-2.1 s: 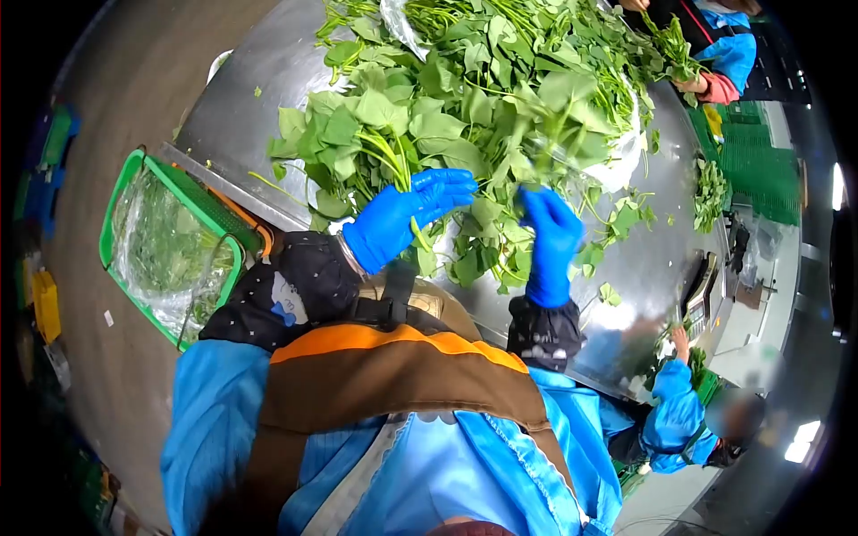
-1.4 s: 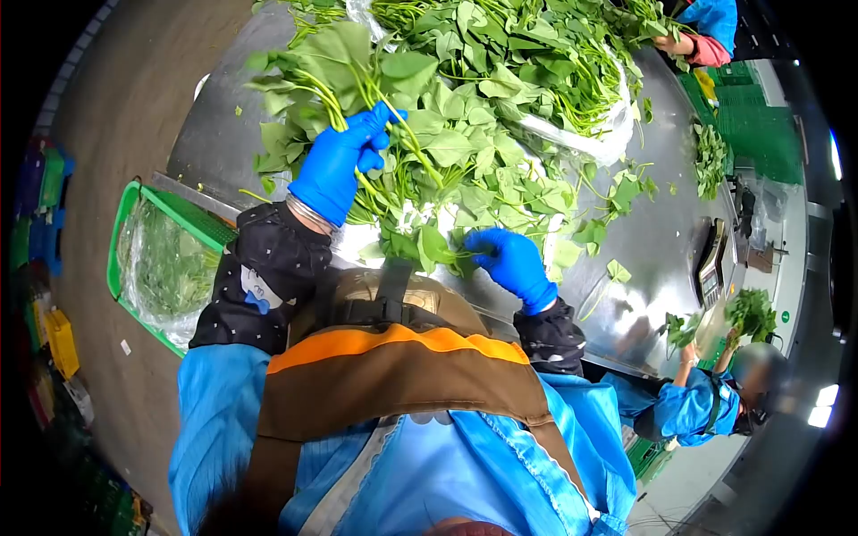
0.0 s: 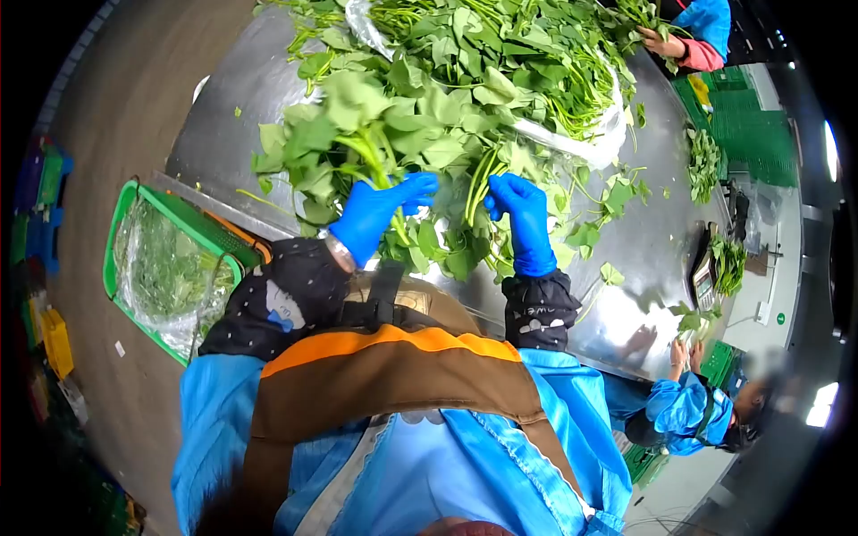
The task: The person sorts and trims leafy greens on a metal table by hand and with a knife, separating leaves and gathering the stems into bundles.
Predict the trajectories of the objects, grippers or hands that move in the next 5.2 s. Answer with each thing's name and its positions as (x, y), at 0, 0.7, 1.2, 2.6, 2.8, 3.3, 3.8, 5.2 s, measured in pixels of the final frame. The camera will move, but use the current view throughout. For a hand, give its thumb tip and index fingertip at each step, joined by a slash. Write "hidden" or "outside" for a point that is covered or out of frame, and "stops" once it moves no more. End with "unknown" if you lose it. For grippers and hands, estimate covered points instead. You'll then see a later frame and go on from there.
bunch of leafy green stems: (365, 137) (392, 141) (382, 119) (412, 133) (409, 131) (382, 112) (488, 183) (641, 280)
left hand: (421, 180)/(432, 179) (409, 200)/(410, 199) (397, 160)/(406, 159) (419, 159)/(443, 165) (415, 163)/(436, 169) (416, 153)/(419, 154) (486, 288)/(489, 263) (341, 187)/(336, 196)
right hand: (491, 179)/(487, 194) (523, 180)/(512, 187) (511, 185)/(504, 178) (471, 199)/(482, 168) (446, 207)/(446, 160) (466, 231)/(471, 201) (479, 235)/(475, 223) (366, 217)/(365, 200)

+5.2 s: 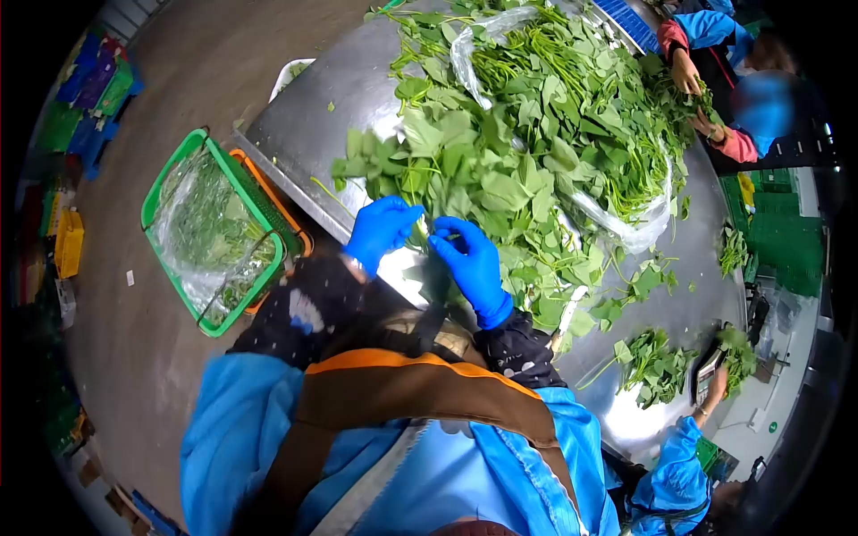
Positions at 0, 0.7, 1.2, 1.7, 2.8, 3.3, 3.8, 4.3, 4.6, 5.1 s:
bunch of leafy green stems: (422, 181) (329, 148) (325, 146) (254, 161) (325, 127) (278, 113) (317, 129) (312, 151) (328, 153) (324, 154)
left hand: (419, 210)/(411, 216) (328, 172)/(344, 169) (341, 192)/(359, 184) (280, 182)/(283, 168) (343, 161)/(348, 167) (306, 130)/(313, 151) (331, 144)/(344, 149) (341, 163)/(368, 164) (349, 175)/(368, 178) (361, 174)/(375, 168)
right hand: (436, 242)/(437, 228) (403, 221)/(405, 214) (371, 187)/(357, 199) (368, 141)/(378, 129) (353, 194)/(361, 194) (369, 236)/(372, 244) (373, 185)/(373, 183) (355, 214)/(355, 224) (479, 212)/(490, 193) (430, 228)/(445, 228)

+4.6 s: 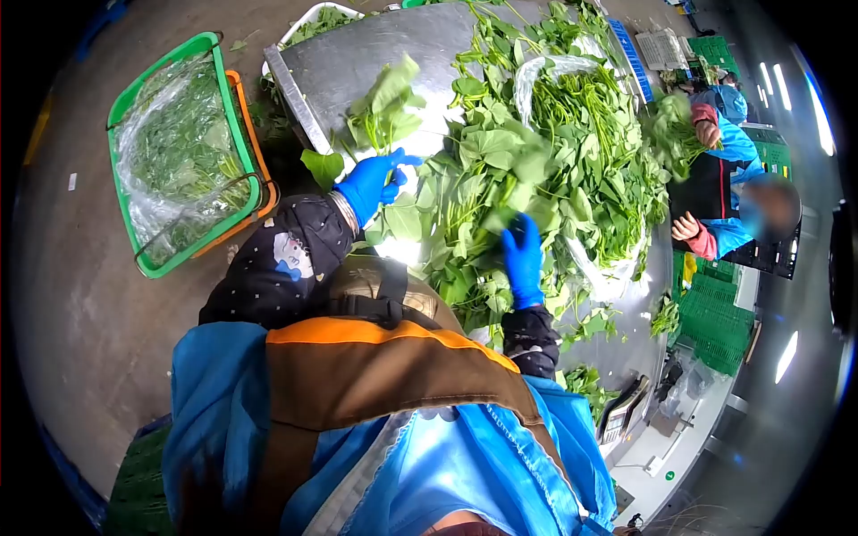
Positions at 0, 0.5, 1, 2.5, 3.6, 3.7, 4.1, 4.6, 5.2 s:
bunch of leafy green stems: (385, 118) (386, 118) (407, 108) (409, 112) (439, 138) (418, 125) (378, 116) (392, 126) (391, 123)
left hand: (401, 151)/(415, 161) (420, 157)/(432, 156) (456, 160)/(466, 161) (431, 155)/(449, 161) (457, 175)/(465, 178) (439, 161)/(450, 165) (424, 138)/(435, 148) (437, 157)/(441, 159) (421, 145)/(437, 158)
right hand: (504, 233)/(517, 218) (458, 233)/(467, 237) (573, 248)/(566, 234) (527, 192)/(528, 193) (448, 217)/(450, 213) (456, 219)/(459, 217) (482, 251)/(482, 249) (457, 191)/(466, 173) (430, 219)/(422, 222)

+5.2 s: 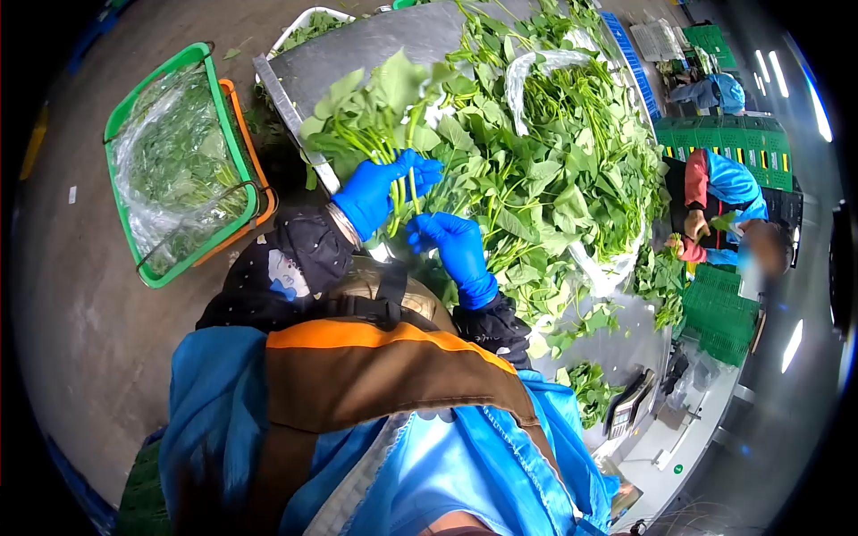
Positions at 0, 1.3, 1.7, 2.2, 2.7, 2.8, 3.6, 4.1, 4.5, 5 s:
bunch of leafy green stems: (378, 127) (374, 131) (399, 137) (391, 55) (431, 136) (422, 133) (358, 121) (364, 115) (380, 126) (340, 47)
left hand: (408, 149)/(426, 160) (431, 177)/(439, 174) (435, 192)/(432, 176) (364, 128)/(344, 126) (447, 191)/(452, 193) (436, 186)/(440, 193) (404, 166)/(416, 157) (437, 179)/(437, 167) (439, 199)/(429, 186) (366, 119)/(361, 111)
right hand: (421, 221)/(414, 225) (500, 159)/(481, 155) (452, 193)/(441, 180) (544, 170)/(542, 164) (447, 177)/(443, 181) (451, 177)/(447, 182) (514, 189)/(505, 198) (481, 196)/(487, 203) (494, 187)/(482, 176) (550, 175)/(547, 172)

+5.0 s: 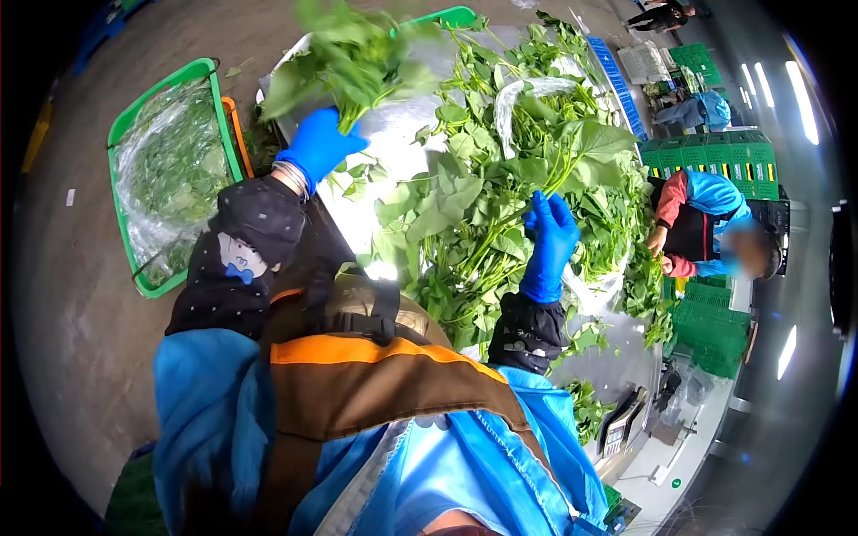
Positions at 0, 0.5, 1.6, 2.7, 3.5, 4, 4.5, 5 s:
bunch of leafy green stems: (346, 74) (383, 165) (425, 187) (368, 139) (393, 147) (413, 165) (369, 118) (444, 184)
left hand: (367, 143)/(363, 135) (420, 209)/(426, 206) (451, 233)/(457, 225) (402, 174)/(409, 167) (429, 197)/(429, 187) (447, 226)/(447, 207) (417, 166)/(414, 152) (449, 247)/(452, 225)
right hand: (536, 196)/(533, 193) (488, 235)/(491, 242) (455, 242)/(455, 230) (446, 258)/(456, 255) (463, 251)/(461, 241) (432, 259)/(434, 249) (562, 248)/(542, 219) (442, 237)/(449, 215)

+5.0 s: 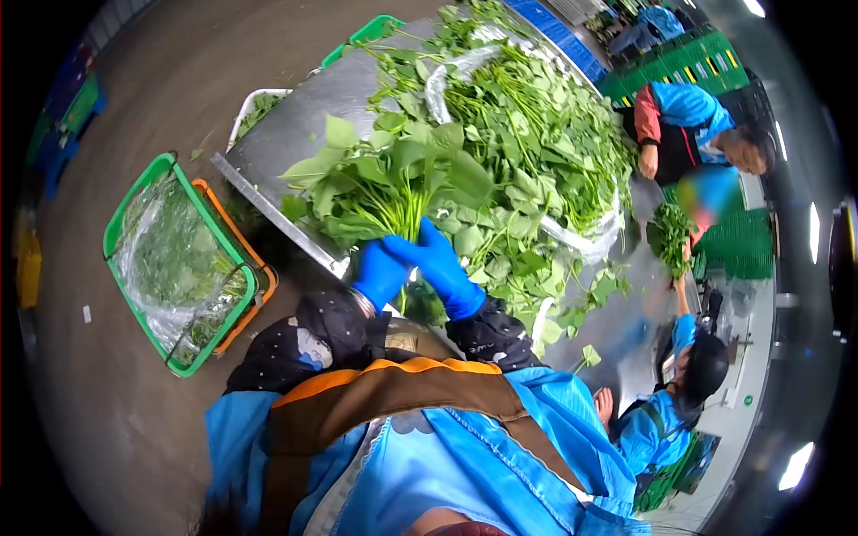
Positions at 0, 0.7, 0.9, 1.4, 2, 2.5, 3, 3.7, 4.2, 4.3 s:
bunch of leafy green stems: (389, 190) (632, 290) (676, 322) (621, 339) stops
left hand: (412, 245)/(410, 224) (554, 361)/(544, 369) (536, 347)/(530, 353) (496, 287)/(475, 250) (411, 203)/(422, 201) (425, 241)/(441, 210) (367, 199)/(374, 183) (449, 254)/(441, 238) (456, 252)/(458, 258) (446, 250)/(449, 256)
right hand: (391, 239)/(399, 216) (617, 319)/(618, 316) (658, 342)/(660, 340) (615, 352)/(628, 354) (580, 349)/(587, 341) (443, 267)/(445, 259) (495, 242)/(483, 225) (490, 236)/(487, 240) (484, 246)/(477, 235) (501, 247)/(494, 239)

